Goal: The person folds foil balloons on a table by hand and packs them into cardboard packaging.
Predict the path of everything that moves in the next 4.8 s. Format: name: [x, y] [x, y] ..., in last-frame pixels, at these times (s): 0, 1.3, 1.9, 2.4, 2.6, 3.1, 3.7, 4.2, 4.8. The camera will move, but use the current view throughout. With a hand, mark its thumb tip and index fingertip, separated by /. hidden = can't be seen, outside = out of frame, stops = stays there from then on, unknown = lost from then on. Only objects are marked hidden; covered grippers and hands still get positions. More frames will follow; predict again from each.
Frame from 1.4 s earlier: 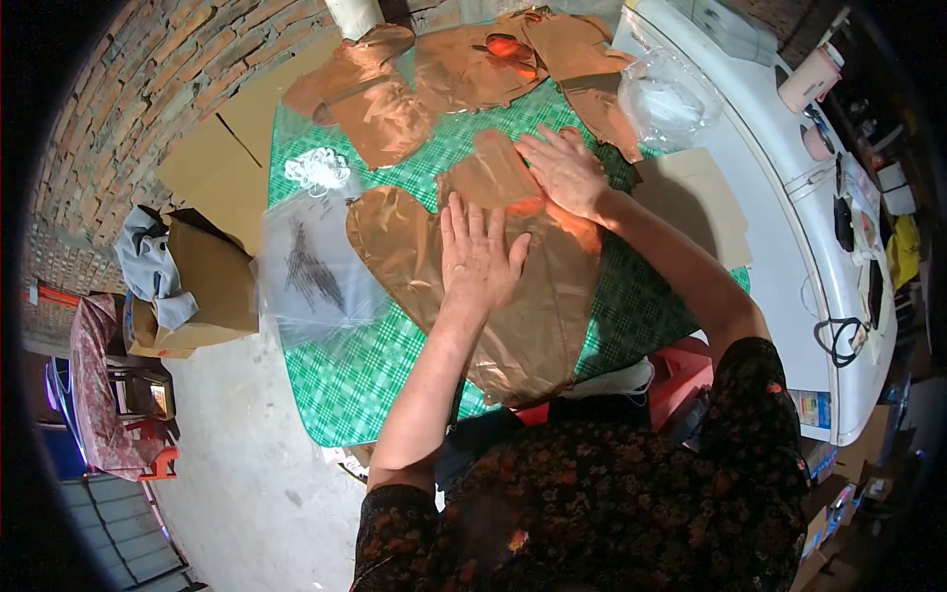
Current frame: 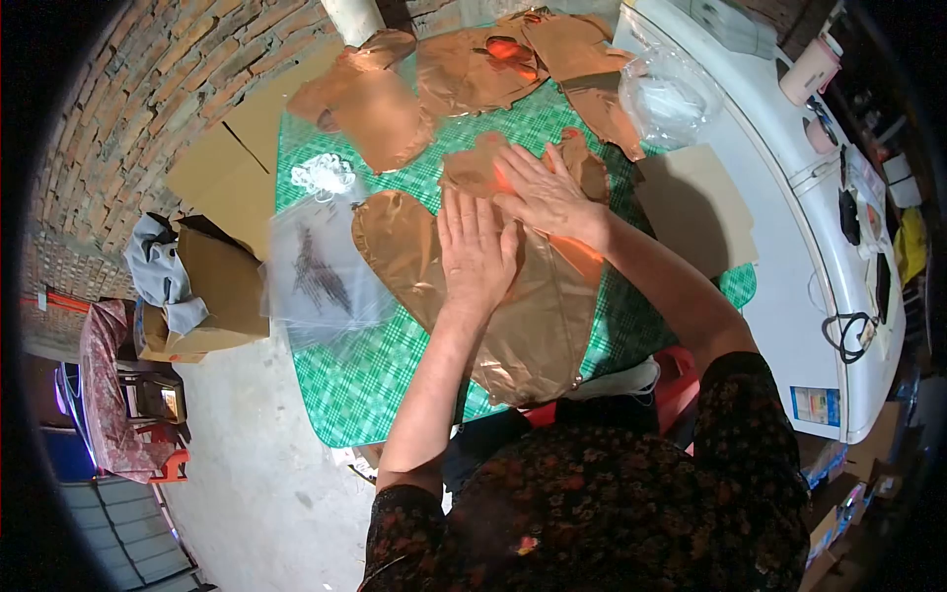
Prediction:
right hand: [498, 202]/[501, 156] [578, 160]/[589, 162] [490, 166]/[492, 151] [551, 231]/[543, 193] [539, 237]/[534, 198] [534, 241]/[526, 203] [523, 249]/[516, 203] [521, 251]/[514, 208] [524, 253]/[521, 222]

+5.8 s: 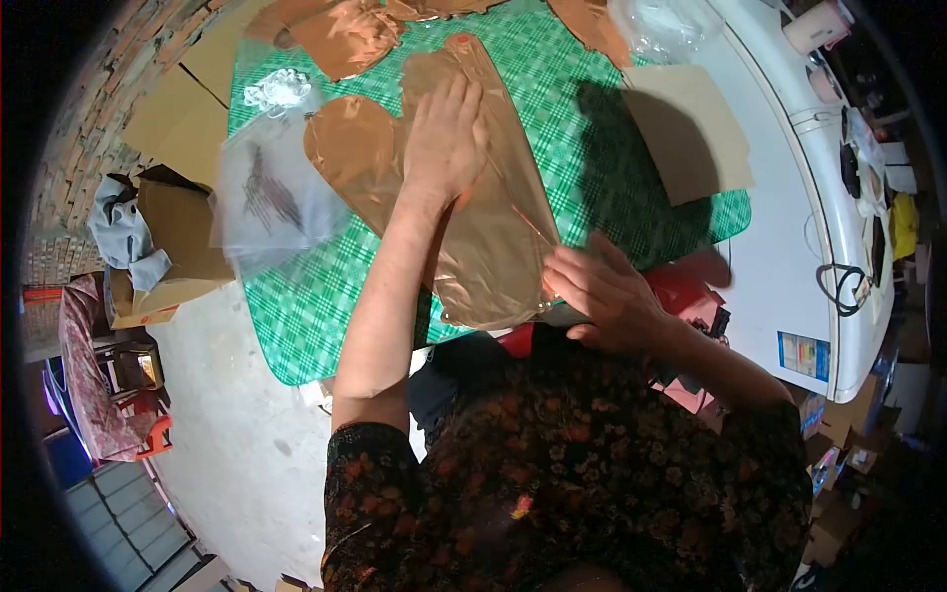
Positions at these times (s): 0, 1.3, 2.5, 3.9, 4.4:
copper foil letter balloons: [479, 189] [457, 189] [460, 179] [473, 186] [472, 187]
left hand: [480, 120]/[475, 83] [344, 223]/[328, 213] [387, 168]/[361, 142] [442, 247]/[401, 211] [443, 254]/[419, 255]
right hand: [561, 328]/[553, 273] [446, 135]/[453, 94] [449, 138]/[450, 95] [463, 122]/[456, 92] [461, 118]/[457, 80]

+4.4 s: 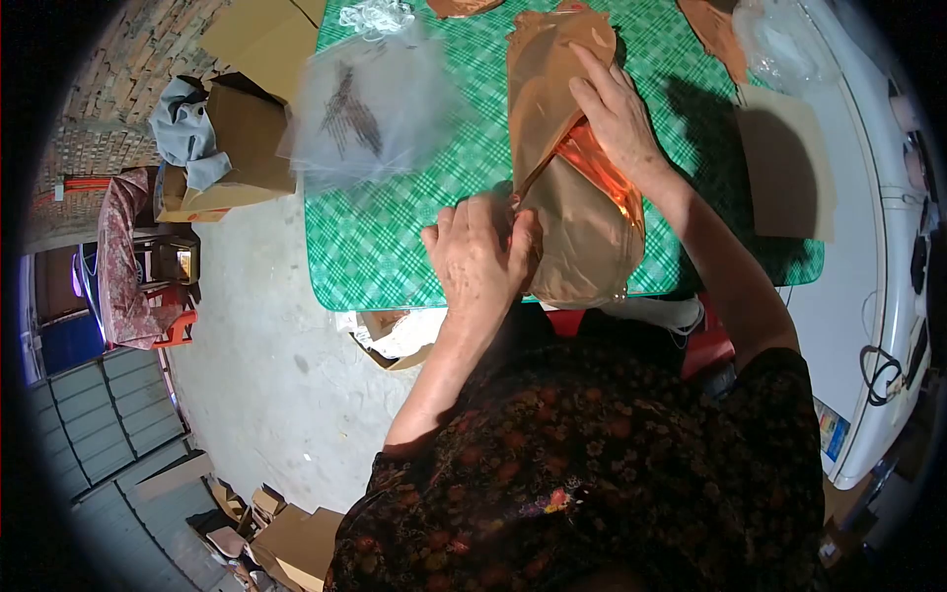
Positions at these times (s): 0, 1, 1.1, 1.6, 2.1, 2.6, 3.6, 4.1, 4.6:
left hand: [526, 217]/[500, 210] [518, 241]/[515, 202] [509, 193]/[505, 151] [543, 167]/[541, 111] [529, 221]/[506, 209] [534, 237]/[514, 227] [591, 164]/[580, 104] stops
right hand: [574, 85]/[576, 46] [583, 88]/[580, 46] [584, 90]/[579, 47] [581, 93]/[577, 48] [577, 92]/[577, 47] [579, 89]/[580, 42] [592, 99]/[587, 44] [569, 112]/[542, 72] [537, 94]/[508, 57]

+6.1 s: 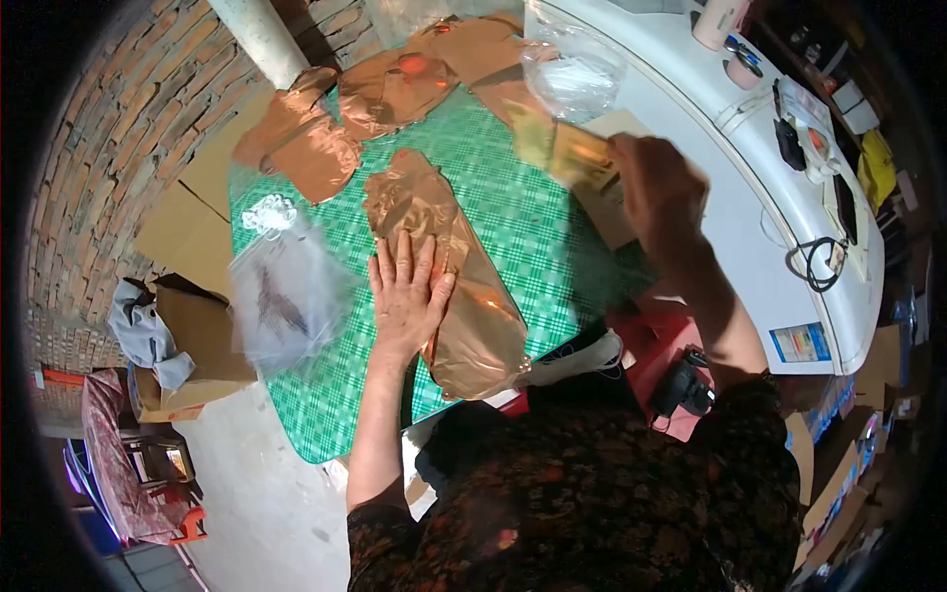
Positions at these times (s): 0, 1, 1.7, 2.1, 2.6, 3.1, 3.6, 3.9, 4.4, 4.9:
yellow FALL packaging card: [574, 154] [412, 177] [411, 209] [409, 208] [414, 212] [415, 210] [416, 215] [415, 214] [415, 214] [420, 220]
left hand: [448, 279]/[426, 239] [452, 280]/[428, 238] [454, 281]/[429, 237] [427, 243]/[415, 211] [436, 245]/[427, 210] [432, 247]/[424, 211] [431, 245]/[425, 211] [432, 245]/[425, 210] [432, 248]/[426, 211] [437, 257]/[429, 220]
right hand: [619, 159]/[616, 146] [456, 165]/[459, 169] [460, 202]/[483, 188] [458, 202]/[481, 186] [468, 210]/[478, 187] [455, 296]/[431, 283] [452, 373]/[405, 337] [481, 434]/[427, 410] [512, 368]/[483, 349] [512, 370]/[483, 351]

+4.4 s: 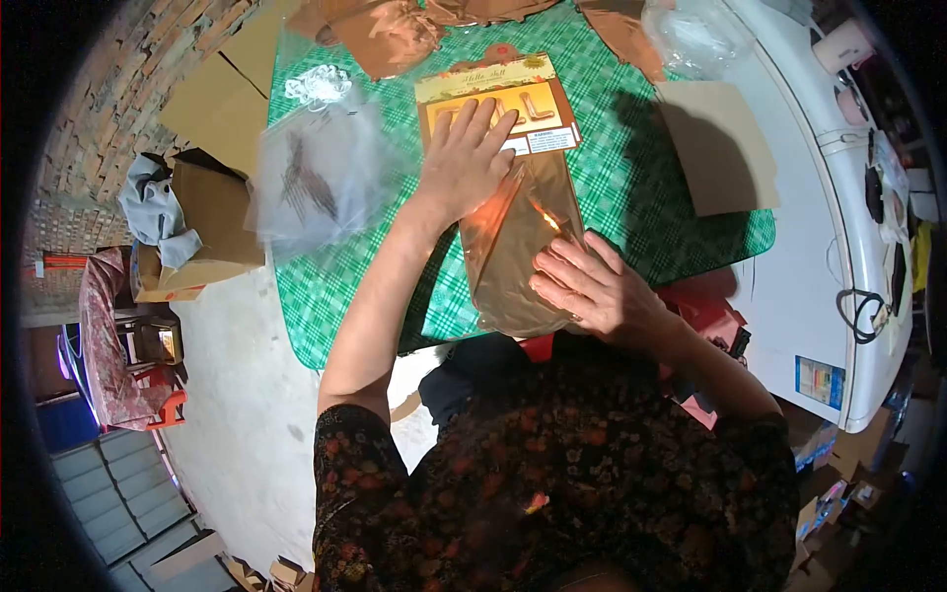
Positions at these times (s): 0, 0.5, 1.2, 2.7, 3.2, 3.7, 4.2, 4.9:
copper foil letter balloons: [515, 195] [517, 192] [517, 198] [497, 118] [493, 143] [511, 240] stops
yellow FALL packaging card: [496, 111] [502, 118] [501, 116] [567, 138] [492, 93] [499, 122] stops
left hand: [508, 152]/[509, 111] [512, 163]/[513, 121] [498, 165]/[505, 131] [465, 110]/[469, 121] [476, 205]/[468, 169] [471, 226]/[482, 190] [479, 235]/[490, 199] [483, 228]/[491, 189]
right hand: [565, 309]/[543, 279] [564, 311]/[543, 281] [569, 291]/[553, 264] [524, 76]/[526, 86] [549, 153]/[540, 113] [562, 213]/[545, 184] [565, 214]/[547, 188] [560, 213]/[547, 192]

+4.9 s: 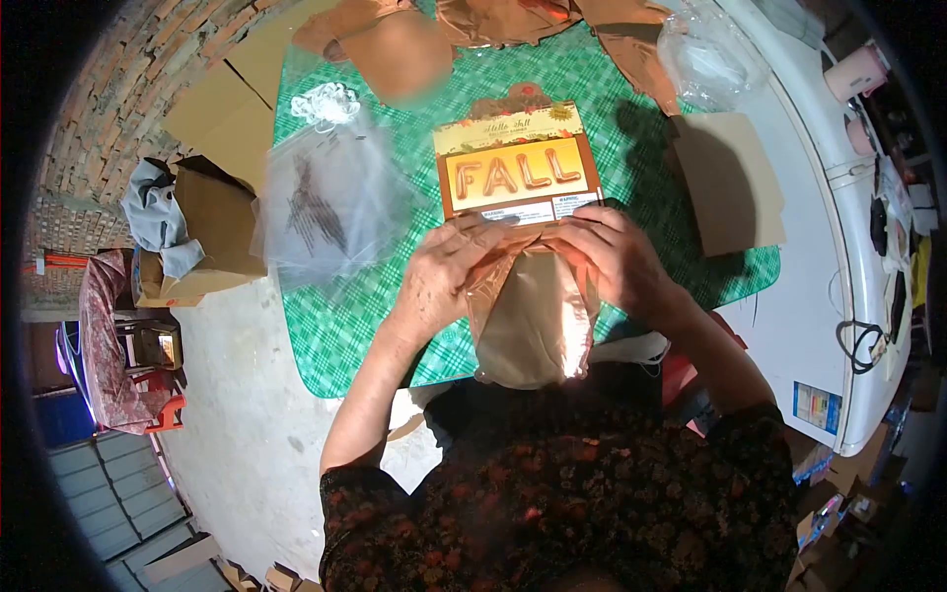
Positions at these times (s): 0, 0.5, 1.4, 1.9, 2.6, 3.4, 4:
copper foil letter balloons: [530, 278] [520, 251] [522, 162] [515, 160] [513, 155] [508, 151] [515, 158]
left hand: [496, 269]/[506, 231] [473, 222]/[485, 209] [479, 169]/[464, 206] [466, 162]/[444, 141] [537, 222]/[535, 167] stops
right hand: [573, 255]/[562, 234] [573, 228]/[564, 214] [555, 169]/[553, 182] [552, 167]/[561, 187] [553, 168]/[559, 186] [554, 178]/[545, 126] [496, 113]/[485, 77]

